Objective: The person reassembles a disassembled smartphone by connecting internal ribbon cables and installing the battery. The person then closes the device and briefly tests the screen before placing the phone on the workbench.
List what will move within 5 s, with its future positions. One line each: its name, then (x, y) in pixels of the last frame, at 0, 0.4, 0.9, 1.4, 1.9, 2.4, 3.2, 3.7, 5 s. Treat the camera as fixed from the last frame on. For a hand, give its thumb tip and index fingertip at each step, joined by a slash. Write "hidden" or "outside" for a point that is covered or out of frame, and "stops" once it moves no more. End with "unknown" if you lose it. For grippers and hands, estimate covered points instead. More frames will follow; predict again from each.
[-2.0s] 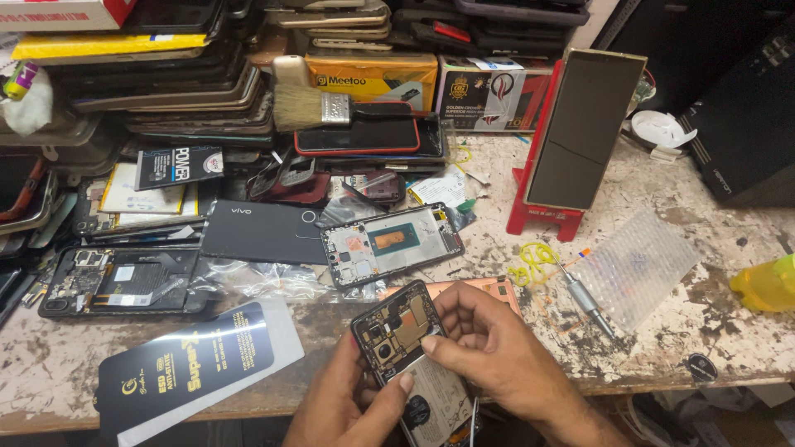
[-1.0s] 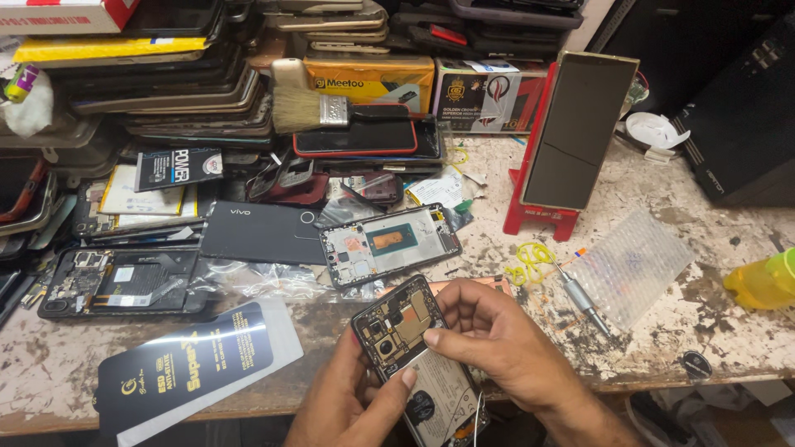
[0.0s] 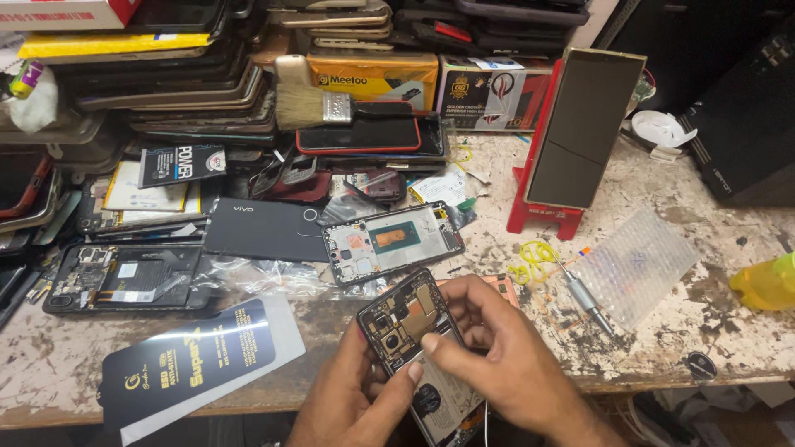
opened smartphone with exposed battery: (422, 359) (426, 356) (425, 351) (409, 333) (393, 324) (392, 324) (406, 313) (402, 318) (404, 343)
left hand: (412, 369)/(400, 300) (411, 370)/(406, 299) (413, 365)/(399, 292) (396, 335)/(381, 276) (401, 328)/(406, 282) (398, 322)/(405, 282) (381, 311)/(408, 270) (381, 319)/(410, 272) (360, 330)/(432, 320)
right hand: (427, 346)/(431, 306) (410, 351)/(422, 302) (412, 347)/(431, 276) (467, 331)/(447, 297) (444, 330)/(427, 296) (416, 337)/(406, 287) (424, 328)/(410, 276) (407, 341)/(411, 272) (391, 273)/(373, 255)

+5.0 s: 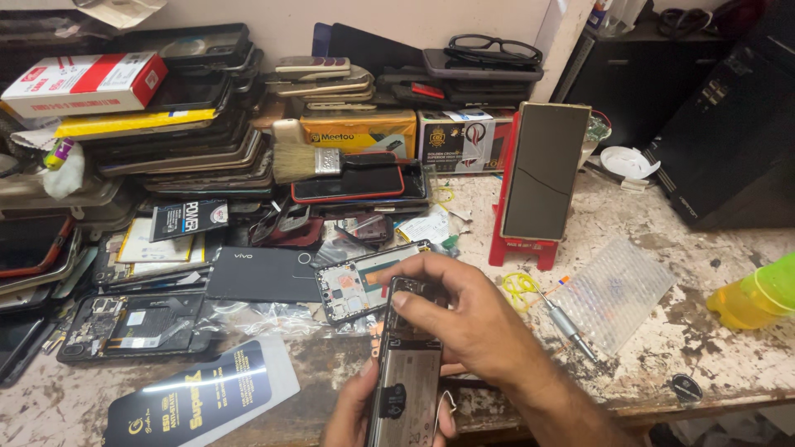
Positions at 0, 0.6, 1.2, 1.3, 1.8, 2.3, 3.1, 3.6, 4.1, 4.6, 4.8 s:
opened smartphone with exposed battery: (409, 370) (409, 372) (402, 373) (402, 373) (412, 369) (418, 372) (433, 355) (469, 328) (510, 332) (511, 333) (517, 336)
left hand: (367, 361)/(436, 354) (367, 360)/(437, 362) (369, 365)/(417, 352) (371, 365)/(422, 352) (372, 359)/(423, 352) (391, 372)/(434, 336) (445, 421)/(423, 310) (497, 428)/(450, 278) (508, 423)/(463, 274) (506, 412)/(466, 274) (501, 395)/(471, 275)
right hand: (398, 299)/(382, 284) (396, 304)/(390, 266) (413, 344)/(412, 297) (414, 344)/(413, 299) (418, 338)/(440, 307) (436, 353)/(431, 316) (455, 363)/(449, 312) (495, 370)/(499, 305) (525, 386)/(544, 321) (526, 382)/(548, 323) (529, 386)/(554, 326)

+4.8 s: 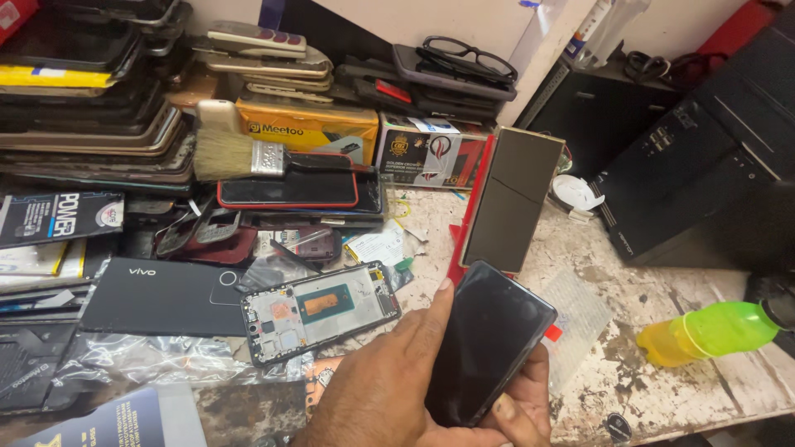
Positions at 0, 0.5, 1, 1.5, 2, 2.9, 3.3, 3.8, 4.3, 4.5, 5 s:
left hand: (483, 423)/(437, 284) (493, 432)/(438, 280) (502, 437)/(441, 282) (503, 438)/(444, 282) (503, 435)/(445, 282) (503, 434)/(447, 280) (504, 432)/(450, 279) (502, 428)/(452, 281) stops

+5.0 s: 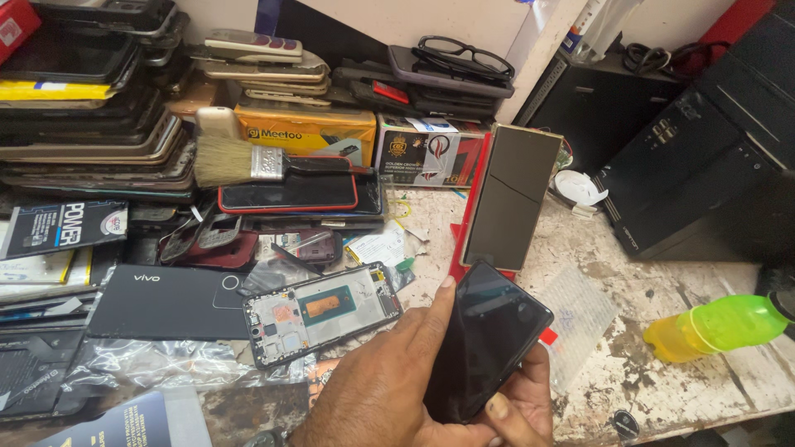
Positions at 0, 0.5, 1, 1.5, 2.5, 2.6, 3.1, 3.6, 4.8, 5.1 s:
opened smartphone with exposed battery: (484, 345) (482, 343) (467, 331) (470, 325) (464, 325) (465, 325) (449, 327) (402, 300) (396, 311) (387, 312)
left hand: (490, 439)/(440, 285) (489, 438)/(440, 282) (479, 422)/(429, 278) (502, 423)/(427, 268) (431, 349)/(427, 262) (432, 349)/(428, 261) (477, 375)/(424, 258) (403, 291)/(432, 288) (344, 274)/(436, 297) (342, 281)/(413, 286)
right hand: (495, 397)/(515, 328) (493, 393)/(512, 322) (485, 377)/(494, 305) (485, 357)/(502, 295) (504, 326)/(492, 276) (506, 325)/(494, 276) (493, 325)/(482, 274) (491, 324)/(464, 264) (415, 298)/(414, 272) (419, 297)/(429, 271)

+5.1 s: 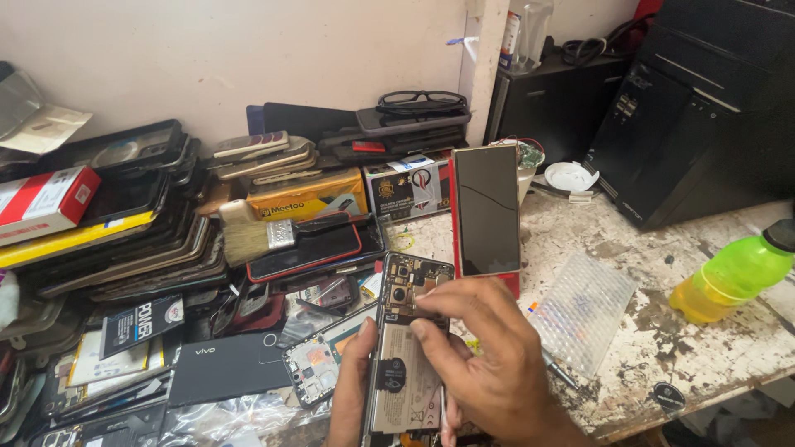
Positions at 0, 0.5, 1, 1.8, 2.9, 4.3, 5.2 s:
opened smartphone with exposed battery: (409, 351) (406, 360) (406, 353) (412, 356) (400, 351) outside outside
silver precision screwdriver: (558, 370) hidden hidden hidden (554, 355) (533, 349) (533, 349)
left hand: (366, 325)/(431, 326) (361, 323)/(452, 335) (361, 314)/(442, 328) (372, 316)/(451, 335) (349, 308)/(425, 290) outside/(328, 407) outside/(307, 417)
right hand: (421, 327)/(423, 301) (451, 322)/(449, 309) (427, 331)/(428, 314) (430, 325)/(434, 317) (574, 369)/(583, 351) outside/(449, 425) (494, 421)/(482, 401)

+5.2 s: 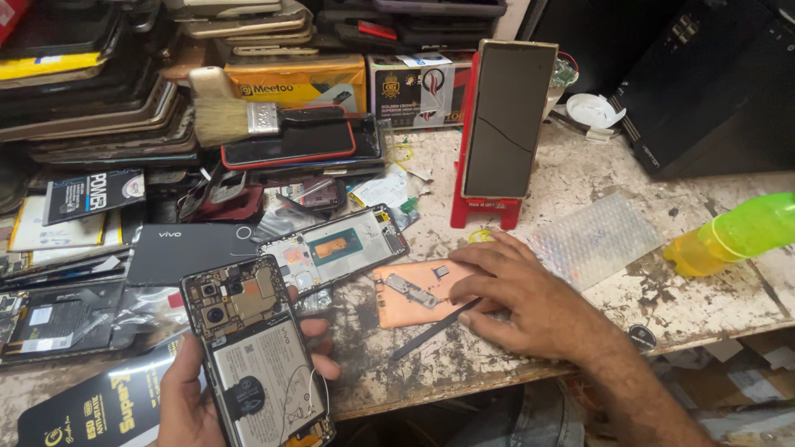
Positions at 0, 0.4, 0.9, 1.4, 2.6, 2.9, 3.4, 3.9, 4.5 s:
opened smartphone with exposed battery: (257, 358) (255, 359) (253, 361) (255, 357) (225, 368) (208, 371) (226, 384) (317, 359) (376, 369)
orange phone back cover: (435, 291) (441, 285) (441, 273) (434, 281) stops
black tweezers: (436, 329) (437, 335) (445, 300) (457, 243) (436, 246) stops
clear bubble wrap sheet: (594, 241) (594, 241) (594, 241) (594, 241) (616, 196) (476, 344) (366, 352) (384, 413) (384, 413)
left hand: (190, 328)/(277, 289) (187, 333)/(277, 292) (183, 334)/(280, 293) (183, 335)/(279, 292) (200, 341)/(268, 312) (125, 340)/(244, 300) (174, 396)/(252, 295) (292, 369)/(300, 300) (323, 377)/(297, 309)
right hand: (468, 322)/(460, 303) (473, 323)/(466, 311) (483, 295)/(480, 287) (490, 252)/(495, 248) (629, 227)/(627, 217) (479, 398)/(471, 362) (361, 396)/(357, 360) (400, 375)/(387, 325) (440, 369)/(436, 330)

